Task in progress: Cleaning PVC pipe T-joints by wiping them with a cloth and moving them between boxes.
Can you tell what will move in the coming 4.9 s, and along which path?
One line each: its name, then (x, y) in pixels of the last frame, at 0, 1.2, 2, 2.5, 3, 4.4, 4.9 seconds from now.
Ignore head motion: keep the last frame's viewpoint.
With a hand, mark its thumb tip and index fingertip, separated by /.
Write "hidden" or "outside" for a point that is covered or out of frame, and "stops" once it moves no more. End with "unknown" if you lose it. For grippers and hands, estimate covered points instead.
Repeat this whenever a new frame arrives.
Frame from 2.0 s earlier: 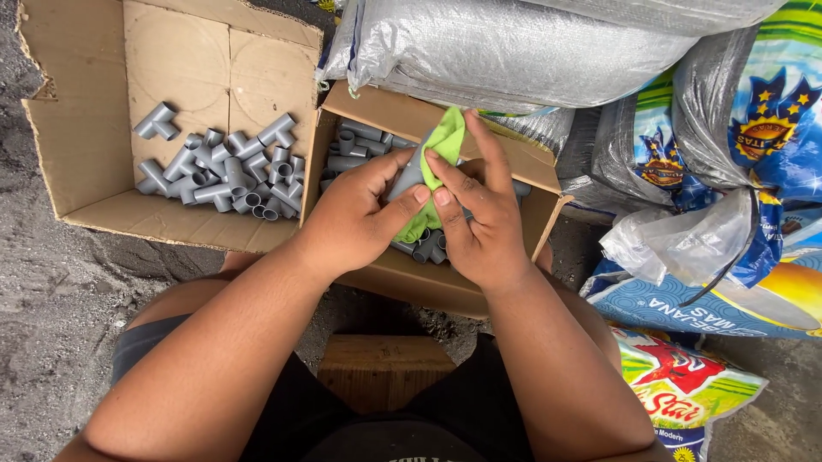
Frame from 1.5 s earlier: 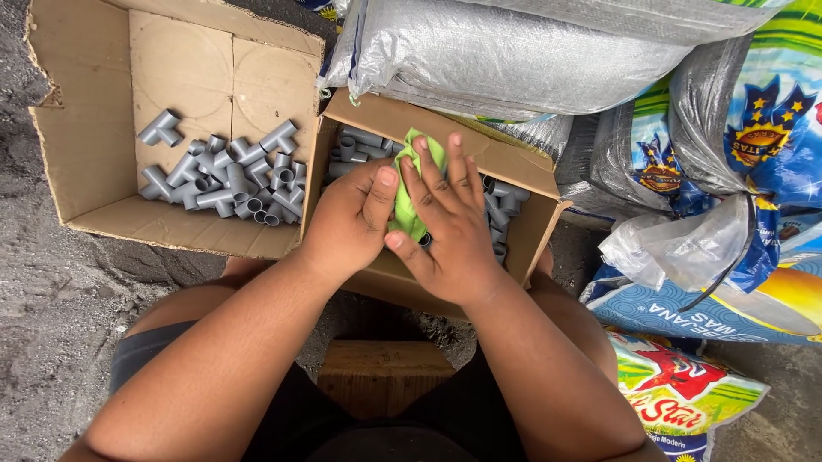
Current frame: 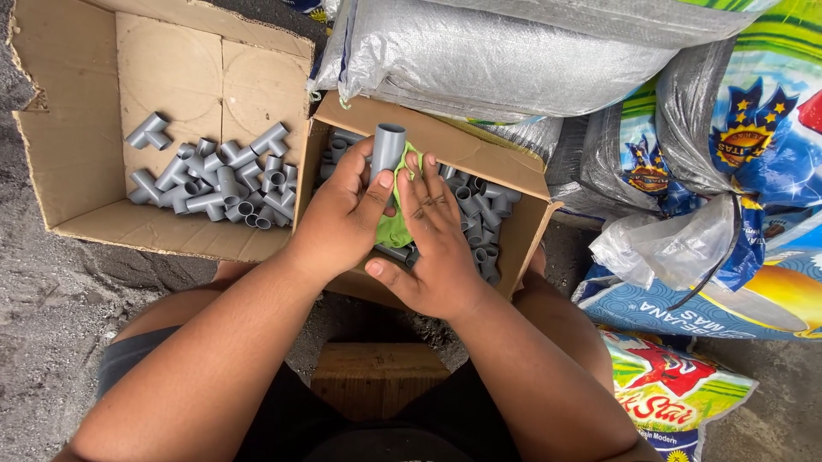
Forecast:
gray PVC T-joint: (387, 158) (391, 167) (381, 148) (378, 154) (390, 152) (390, 178) (393, 182)
green cloth: (398, 208) (404, 205) (379, 201) (368, 208) (385, 204) (407, 210) (400, 209)
left hand: (389, 170)/(395, 136) (393, 178)/(394, 156) (361, 155)/(387, 161) (348, 150)/(374, 183) (367, 164)/(394, 166) (383, 178)/(395, 178) (378, 171)/(395, 176)
right hand: (369, 265)/(404, 171) (375, 255)/(411, 162) (354, 287)/(379, 186) (343, 296)/(363, 194) (361, 263)/(380, 175) (412, 192)/(410, 173) (406, 202)/(402, 175)

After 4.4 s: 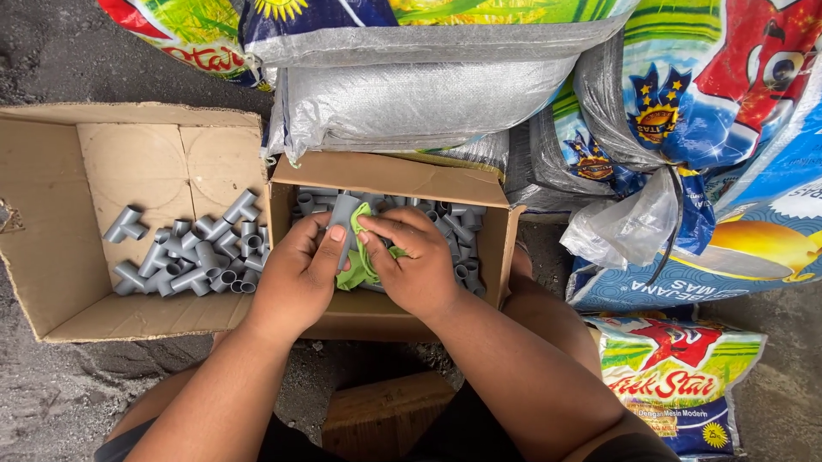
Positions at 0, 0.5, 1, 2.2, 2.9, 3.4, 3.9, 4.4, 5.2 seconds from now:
gray PVC T-joint: (343, 223) (347, 227) (349, 222) (350, 206) (347, 209) (354, 210) (345, 235) (362, 238) (343, 231)
green cloth: (362, 250) (356, 250) (357, 265) (348, 261) (352, 258) (349, 252) (351, 264) (366, 269) (361, 271)
left hand: (335, 225)/(349, 222) (329, 220)/(350, 220) (343, 231)/(343, 202) (345, 235)/(324, 217) (342, 237)/(325, 211) (344, 239)/(328, 214) (349, 245)/(338, 215) (362, 246)/(351, 212) (348, 231)/(341, 217)
right hand: (364, 232)/(357, 216) (361, 243)/(350, 219) (356, 254)/(350, 217) (363, 237)/(349, 210) (373, 233)/(360, 205) (365, 241)/(355, 211) (367, 219)/(348, 205) (387, 213)/(366, 233) (355, 245)/(345, 217)

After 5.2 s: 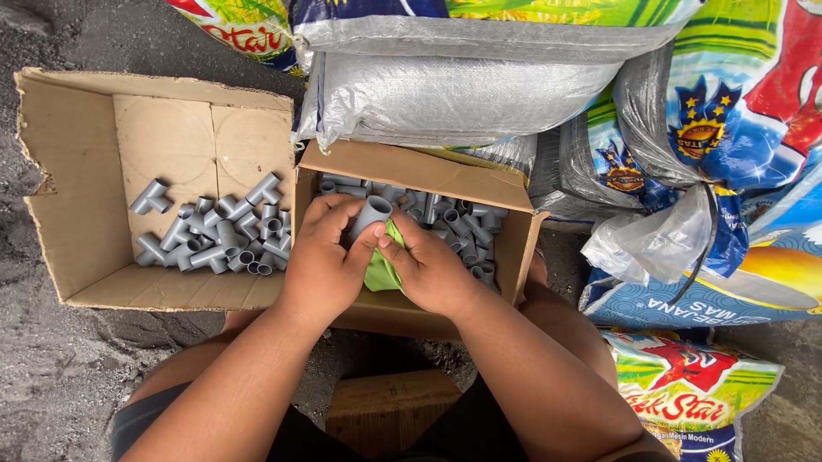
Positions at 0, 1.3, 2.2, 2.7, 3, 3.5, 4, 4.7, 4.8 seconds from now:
green cloth: (384, 262) (390, 266) (394, 254) (399, 256) (391, 262) (391, 246) (385, 249) (395, 260) (399, 262)
left hand: (376, 221)/(369, 207) (364, 212)/(369, 218) (367, 215)/(362, 220) (367, 223)/(364, 218) (372, 223)/(368, 214) (362, 216)/(352, 209) (361, 222)/(344, 214) (372, 220)/(350, 219) (378, 226)/(358, 222)
right hand: (382, 235)/(372, 206) (388, 244)/(382, 209) (404, 231)/(398, 199) (401, 225)/(400, 198) (395, 233)/(393, 203) (400, 221)/(403, 201) (380, 263)/(377, 194) (377, 294)/(388, 196) (383, 287)/(391, 189)

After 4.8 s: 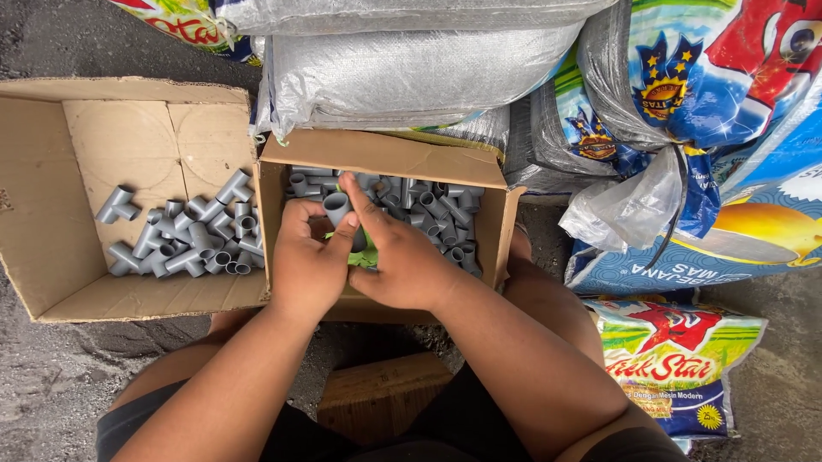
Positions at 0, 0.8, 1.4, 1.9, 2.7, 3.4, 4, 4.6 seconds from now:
gray PVC T-joint: (342, 214) (330, 214) (331, 215) (335, 215) (348, 211) (350, 212) (322, 209) (342, 220)
green cloth: (363, 250) (352, 245) (352, 250) (357, 251) (365, 241) (370, 245) (356, 230) (360, 241)
left hand: (343, 215)/(323, 212) (328, 214)/(308, 211) (335, 213)/(315, 212) (325, 213)/(310, 211) (352, 226)/(330, 202) (354, 220)/(334, 194) (318, 208)/(289, 179) (343, 223)/(318, 207)
right hand: (349, 276)/(348, 175) (336, 272)/(336, 170) (340, 277)/(335, 176) (347, 278)/(344, 175) (353, 270)/(364, 167) (347, 273)/(362, 166) (351, 244)/(365, 174) (367, 216)/(351, 192)

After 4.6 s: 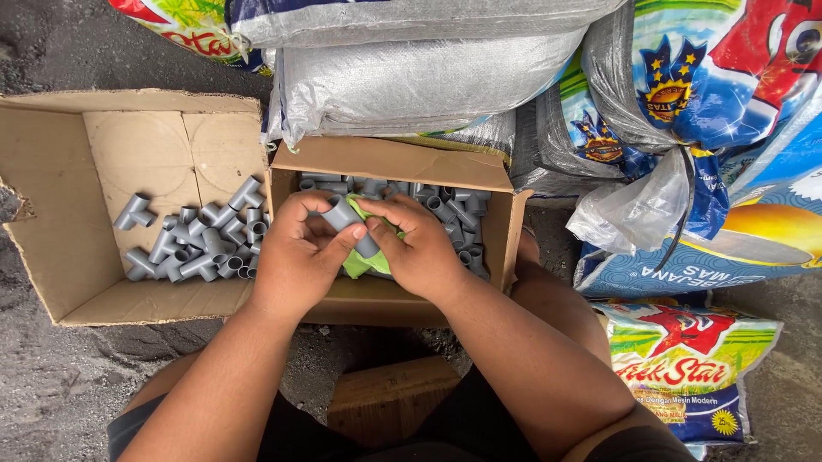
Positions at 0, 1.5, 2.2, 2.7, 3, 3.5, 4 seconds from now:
gray PVC T-joint: (349, 225) (343, 221) (345, 224) (347, 227) (348, 221) (359, 237) (379, 242)
green cloth: (367, 245) (365, 239) (367, 239) (364, 242) (365, 240) (367, 274) (391, 271)
left hand: (350, 227)/(326, 212) (353, 223)/(335, 198) (355, 239)/(335, 204) (354, 240)/(329, 210) (356, 236)/(335, 202) (354, 263)/(351, 218) (382, 260)/(364, 223)
right hand: (373, 220)/(358, 197) (355, 239)/(362, 209) (356, 243)/(352, 202) (355, 245)/(349, 196) (357, 244)/(366, 209) (358, 262)/(360, 236) (389, 229)/(397, 239)

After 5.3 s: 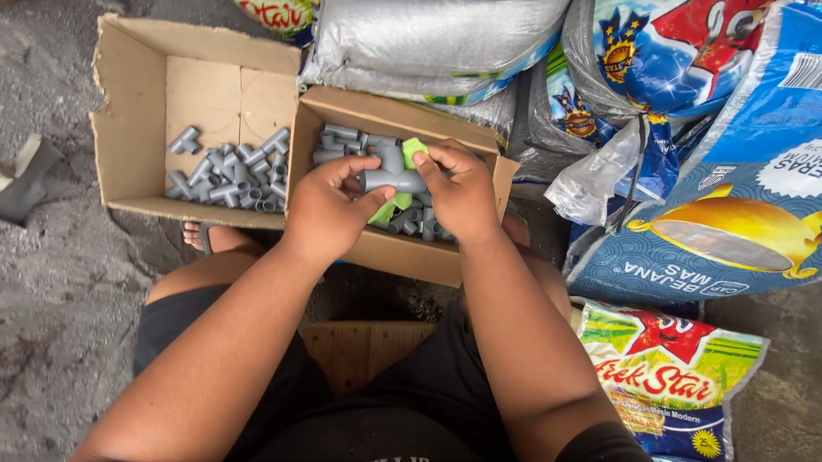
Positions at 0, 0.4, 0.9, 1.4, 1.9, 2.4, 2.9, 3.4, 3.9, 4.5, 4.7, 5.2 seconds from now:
gray PVC T-joint: (392, 175) (379, 145) (369, 112) (378, 104) (373, 106) (379, 116) (377, 114) (377, 110) (382, 114) (381, 111) (384, 114) (379, 108)
green cloth: (399, 189) (384, 167) (376, 139) (382, 132) (382, 130) (382, 141) (380, 132) (376, 127) (381, 132) stops
left hand: (386, 192)/(375, 164) (377, 155)/(365, 126) (368, 113)/(357, 88) (386, 117)/(366, 79) (379, 121)/(359, 84) (381, 128)/(364, 88) (378, 126)/(361, 89) (378, 126)/(362, 91) (382, 129)/(366, 89) (386, 128)/(379, 95) (389, 128)/(383, 93) (377, 119)/(377, 85)
right hand: (419, 155)/(412, 156) (401, 138)/(394, 125) (390, 105)/(387, 98) (396, 105)/(398, 103) (392, 105)/(393, 104) (405, 111)/(401, 113) (402, 103)/(398, 107) (395, 101)/(392, 101) (404, 101)/(410, 88) (397, 103)/(395, 94) (402, 104)/(400, 99) (391, 105)/(390, 100)

